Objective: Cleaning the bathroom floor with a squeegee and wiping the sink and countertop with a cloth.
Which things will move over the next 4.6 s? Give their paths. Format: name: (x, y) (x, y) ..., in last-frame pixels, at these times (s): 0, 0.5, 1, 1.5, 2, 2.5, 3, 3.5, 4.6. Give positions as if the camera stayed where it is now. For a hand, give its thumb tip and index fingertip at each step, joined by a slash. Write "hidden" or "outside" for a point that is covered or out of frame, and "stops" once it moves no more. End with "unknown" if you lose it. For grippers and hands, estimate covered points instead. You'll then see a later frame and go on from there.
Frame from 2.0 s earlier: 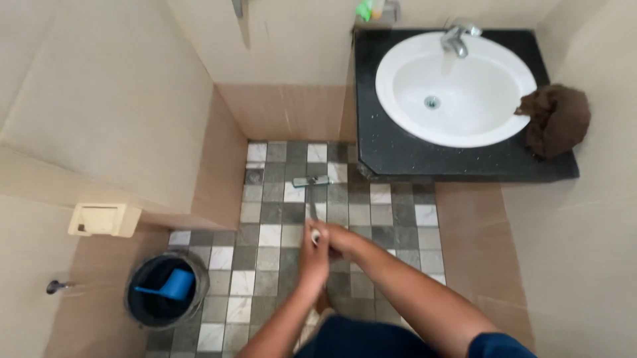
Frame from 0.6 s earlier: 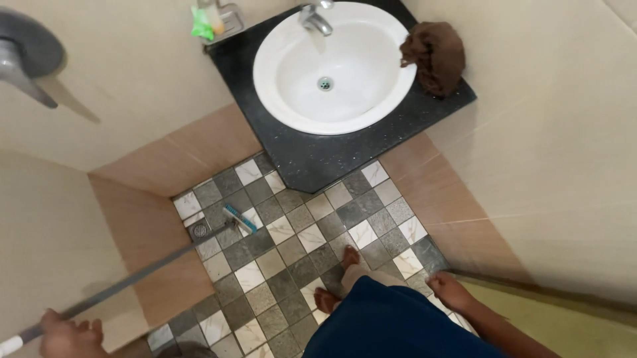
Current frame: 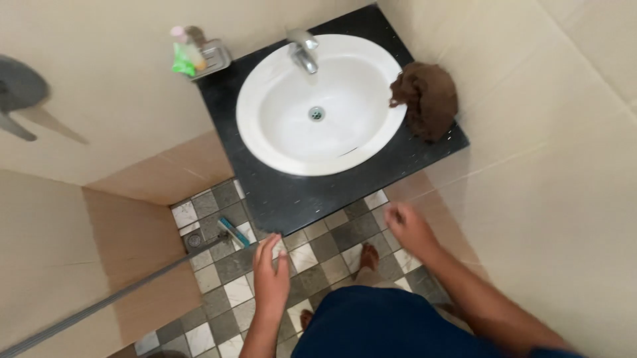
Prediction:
brown cloth: (426, 99) (412, 91) (403, 103) (391, 137) (338, 183) (400, 149) (379, 165) (359, 166) (381, 145)
left hand: (281, 252)/(281, 235) (375, 164)/(366, 139) (385, 159)/(365, 139) (359, 171)/(343, 150) (311, 203)/(300, 178) (315, 202)/(302, 180) (321, 200)/(309, 174) (321, 201)/(307, 175) (336, 184)/(326, 162)
right hand: (388, 217)/(385, 210) (399, 105)/(401, 78) (400, 120)/(400, 94) (393, 149)/(391, 126) (333, 205)/(320, 183) (406, 161)/(405, 140) (385, 186)/(371, 153) (377, 184)/(363, 161) (397, 157)/(390, 132)

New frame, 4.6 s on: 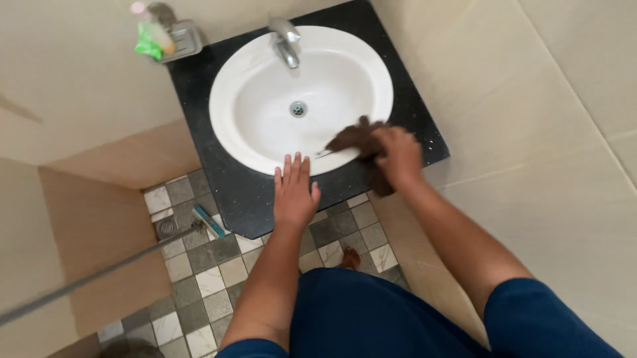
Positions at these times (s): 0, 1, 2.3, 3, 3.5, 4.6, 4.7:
brown cloth: (366, 146) (398, 128) (383, 141) (342, 147) (404, 118) (407, 130) (405, 134)
left hand: (316, 184)/(308, 159) (313, 187)/(305, 161) (315, 185)/(309, 160) (311, 179)/(305, 155) (314, 183)/(307, 157) (274, 200)/(256, 181) (274, 201)/(255, 181)
right hand: (381, 160)/(376, 134) (414, 145)/(409, 116) (392, 154)/(390, 127) (336, 178)/(330, 148) (415, 140)/(421, 111) (419, 148)/(430, 120) (413, 155)/(430, 126)

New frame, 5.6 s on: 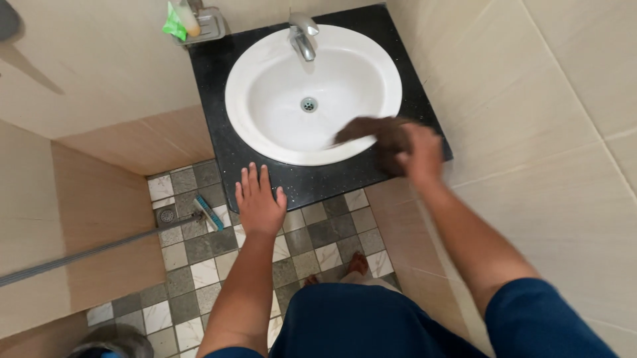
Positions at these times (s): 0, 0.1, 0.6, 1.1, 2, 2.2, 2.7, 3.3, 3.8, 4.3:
brown cloth: (385, 139) (408, 129) (338, 136) (328, 135) (355, 135) (364, 116) (378, 90) (376, 84) (375, 78) (354, 28)
left hand: (281, 191)/(264, 168) (281, 190)/(264, 167) (280, 189)/(265, 166) (280, 189)/(264, 166) (272, 177)/(258, 165) (296, 155)/(277, 135) (310, 153)/(290, 135) (319, 141)/(311, 128) stops
right hand: (401, 157)/(404, 127) (423, 150)/(432, 119) (330, 172)/(331, 141) (328, 130)/(326, 137) (350, 163)/(336, 144) (370, 134)/(361, 116) (391, 100)/(384, 81) (388, 98)/(384, 75) (384, 89)/(382, 68) (363, 22)/(362, 7)

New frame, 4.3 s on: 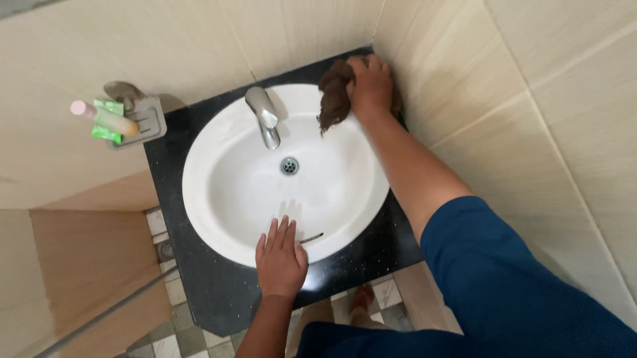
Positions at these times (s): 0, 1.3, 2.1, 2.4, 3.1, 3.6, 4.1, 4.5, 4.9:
brown cloth: (341, 89) (334, 83) (354, 95) (370, 105) (343, 68) (384, 113) (380, 117) (312, 76) (321, 82)
right hand: (352, 82)/(349, 64) (318, 72)/(306, 56) (371, 110)/(368, 88) (384, 137)/(382, 112) (357, 73)/(351, 50) (388, 148)/(386, 124) (375, 150)/(375, 127) (289, 94)/(278, 77) (319, 113)/(302, 102)

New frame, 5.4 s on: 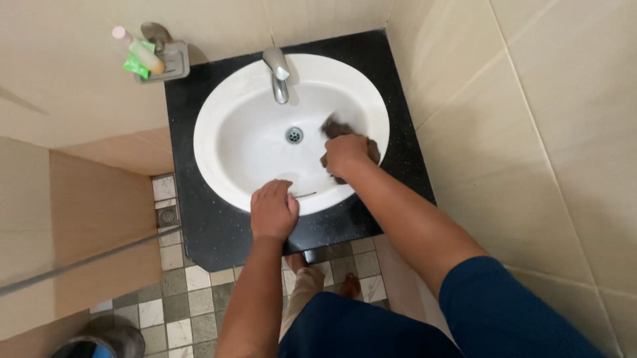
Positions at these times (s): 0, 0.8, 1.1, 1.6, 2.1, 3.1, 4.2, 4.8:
brown cloth: (346, 144) (328, 186) (301, 205) (282, 213) (306, 203) (268, 200) (280, 213) (325, 181)
left hand: (291, 196)/(290, 185) (286, 214)/(289, 198) (254, 233)/(256, 210) (209, 273)/(212, 252) outside (248, 243)/(241, 225) (245, 243)/(241, 213) (244, 242)/(241, 214)
right hand: (334, 163)/(334, 159) (324, 200)/(325, 175) (287, 222)/(286, 196) (283, 231)/(279, 208) (307, 218)/(308, 196) (229, 202)/(231, 179) (248, 195)/(260, 182) (316, 179)/(324, 175)

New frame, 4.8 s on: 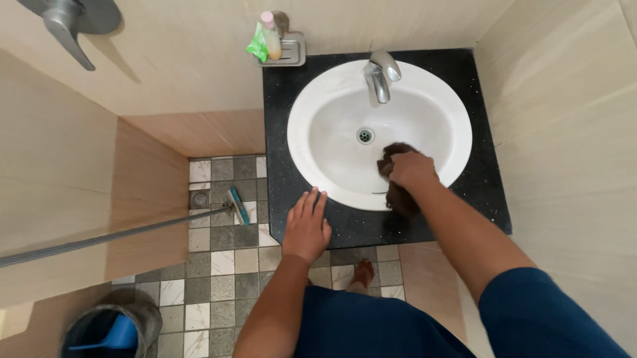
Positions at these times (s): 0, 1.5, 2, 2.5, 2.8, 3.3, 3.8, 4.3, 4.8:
brown cloth: (400, 174) (370, 193) (349, 173) (318, 106) (340, 99) (317, 115) (318, 143) (303, 102) (316, 90)
left hand: (323, 222)/(324, 194) (311, 197)/(299, 175) (310, 196)/(299, 175) (310, 196)/(298, 174) (310, 194)/(298, 172) (309, 196)/(298, 173) (309, 195)/(297, 174) stops
right hand: (393, 171)/(398, 168) (342, 203)/(342, 178) (311, 175)/(302, 161) (304, 88)/(297, 84) (337, 68)/(334, 60) (296, 134)/(287, 124) (290, 163)/(280, 159) (277, 93)/(271, 91) (299, 51)/(298, 52)

